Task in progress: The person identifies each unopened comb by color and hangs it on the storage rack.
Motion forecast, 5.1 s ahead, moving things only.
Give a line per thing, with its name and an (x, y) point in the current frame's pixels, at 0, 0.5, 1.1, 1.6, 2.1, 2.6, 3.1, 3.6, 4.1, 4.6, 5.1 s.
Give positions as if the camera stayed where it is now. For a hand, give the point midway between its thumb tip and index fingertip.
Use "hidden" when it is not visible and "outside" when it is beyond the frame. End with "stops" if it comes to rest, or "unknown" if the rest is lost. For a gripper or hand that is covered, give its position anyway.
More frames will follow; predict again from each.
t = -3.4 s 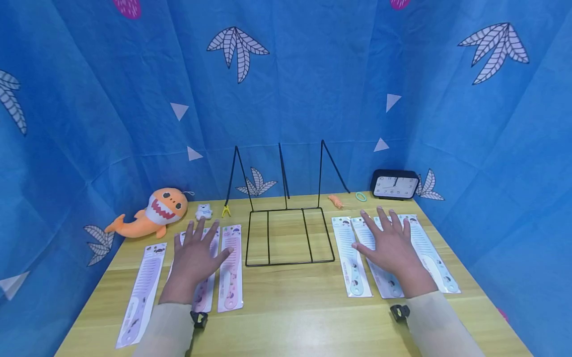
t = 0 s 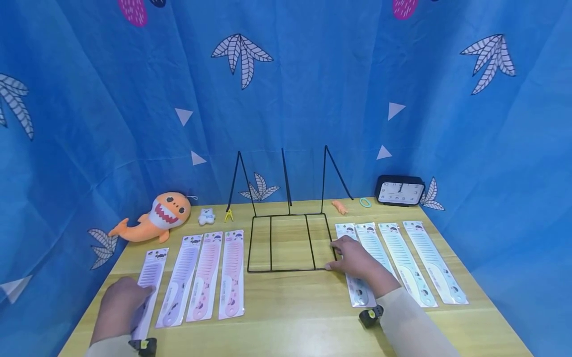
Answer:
purple comb in clear packet: hidden hidden (142, 291) (136, 280) (164, 249) (220, 252) (263, 251) (278, 247) (285, 247) stops

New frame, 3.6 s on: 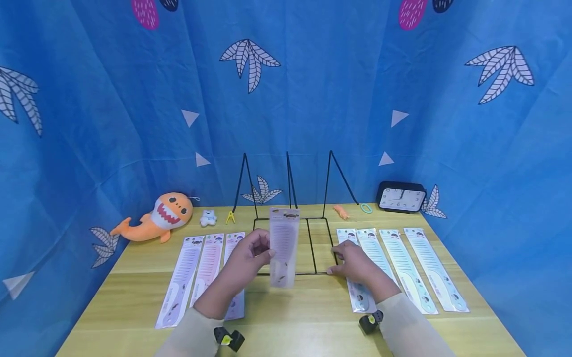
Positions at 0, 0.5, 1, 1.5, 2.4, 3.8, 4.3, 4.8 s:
purple comb in clear packet: (283, 248) (290, 248) (290, 248) (291, 249) (289, 224) (287, 192) stops
left hand: (275, 247) (280, 245) (283, 245) (283, 244) (282, 223) (281, 194) stops

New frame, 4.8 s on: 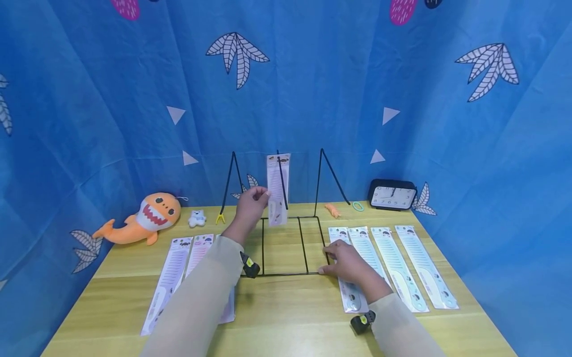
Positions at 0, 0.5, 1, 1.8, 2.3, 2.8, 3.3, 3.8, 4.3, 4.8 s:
purple comb in clear packet: (168, 284) (168, 284) (169, 282) (169, 281) (167, 281) (162, 281) (163, 250) (184, 234) (221, 246) (267, 251)
left hand: (271, 192) (256, 207) (202, 248) (168, 273) (167, 273) (153, 268) (152, 238) (177, 228) (212, 240) (254, 245)

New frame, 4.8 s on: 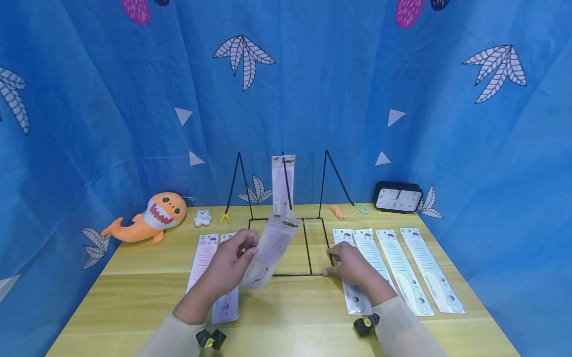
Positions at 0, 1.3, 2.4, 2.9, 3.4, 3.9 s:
purple comb in clear packet: (271, 251) (280, 228) (283, 197) stops
left hand: (259, 244) (272, 218) (275, 196) (276, 195) (275, 195) (250, 208)

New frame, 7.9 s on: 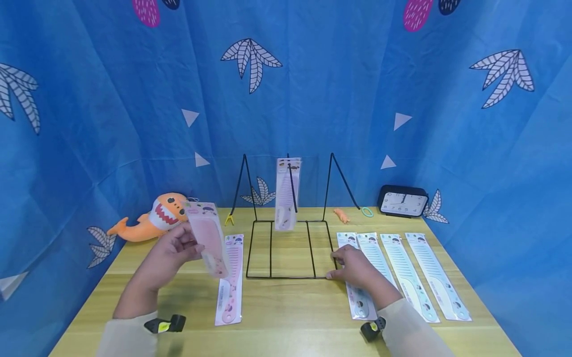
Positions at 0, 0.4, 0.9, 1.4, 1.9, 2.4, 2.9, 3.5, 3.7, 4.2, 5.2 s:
pink comb in clear packet: (208, 241) (228, 250) (230, 249) (232, 239) (239, 212) (243, 202) (244, 195) stops
pink comb in clear packet: (231, 284) (231, 284) (231, 284) (231, 284) (231, 284) (231, 284) (231, 284) (231, 284) (231, 284) (231, 284) (217, 280)
left hand: (208, 236) (224, 247) (226, 247) (226, 235) (232, 208) (235, 202) (239, 197) (241, 195) (242, 196) (233, 237) (213, 275)

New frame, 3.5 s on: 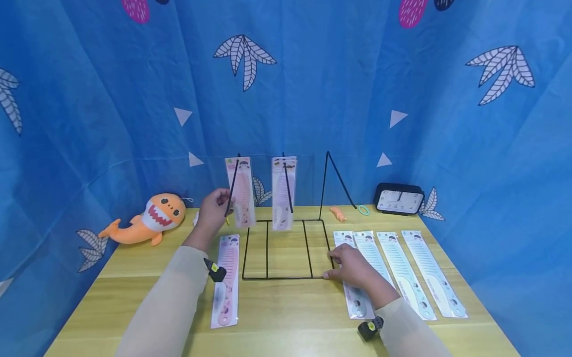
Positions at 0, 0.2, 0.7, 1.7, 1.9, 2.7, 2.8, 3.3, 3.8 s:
pink comb in clear packet: (226, 281) (226, 281) (226, 281) (212, 279) (211, 279) (202, 278) (201, 278) (186, 265) (194, 237)
left hand: (237, 195) (237, 196) (229, 238) (208, 277) (210, 272) unknown

